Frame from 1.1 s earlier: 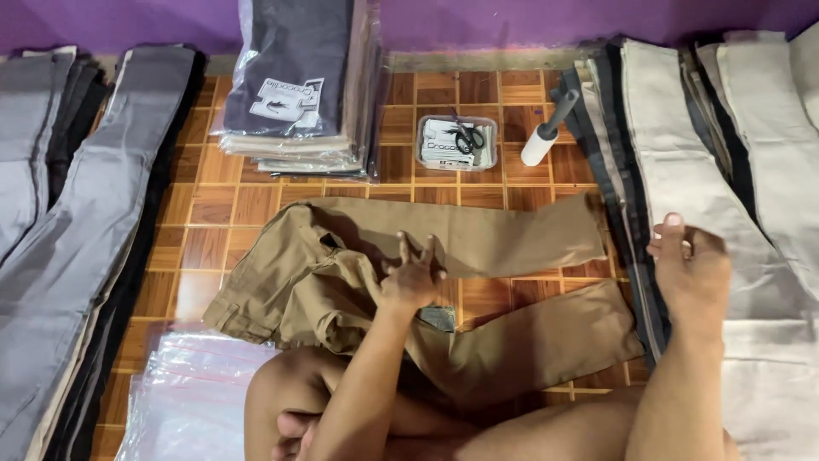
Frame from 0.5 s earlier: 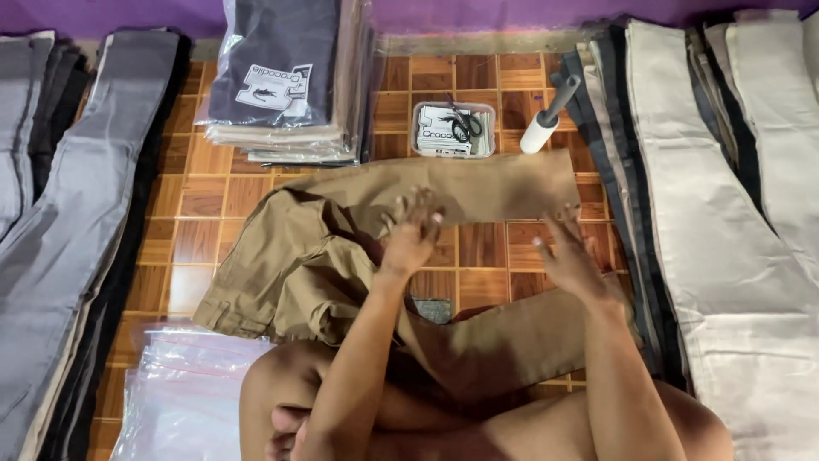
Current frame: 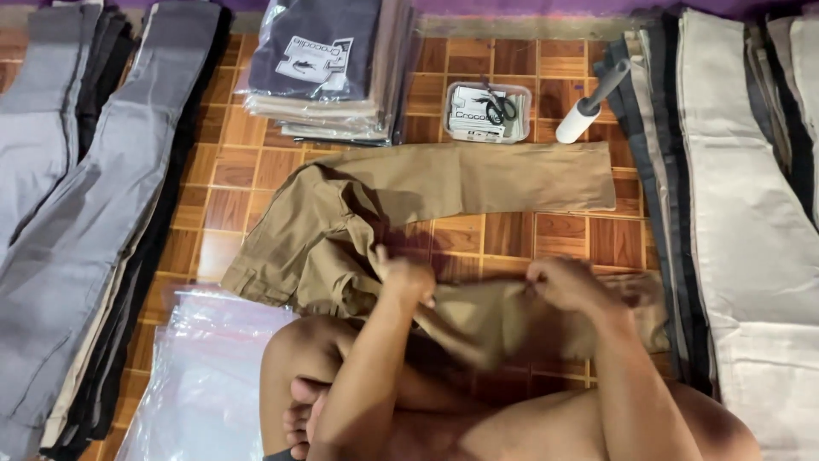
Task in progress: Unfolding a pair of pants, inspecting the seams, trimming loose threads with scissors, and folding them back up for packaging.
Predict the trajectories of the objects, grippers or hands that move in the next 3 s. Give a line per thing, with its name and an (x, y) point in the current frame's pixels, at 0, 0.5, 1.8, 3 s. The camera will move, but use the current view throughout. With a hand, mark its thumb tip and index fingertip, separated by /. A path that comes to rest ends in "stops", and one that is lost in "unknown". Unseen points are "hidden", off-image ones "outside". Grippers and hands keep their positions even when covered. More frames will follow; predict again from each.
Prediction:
khaki brown pants: (397, 230) (402, 227) (403, 213) (393, 203)
left hand: (424, 292)/(418, 281) (516, 268)/(483, 231) (490, 245)/(455, 203) (462, 254)/(439, 202)
right hand: (542, 286)/(525, 278) (524, 261)/(528, 237) (537, 241)/(545, 220) (546, 212)/(565, 185)

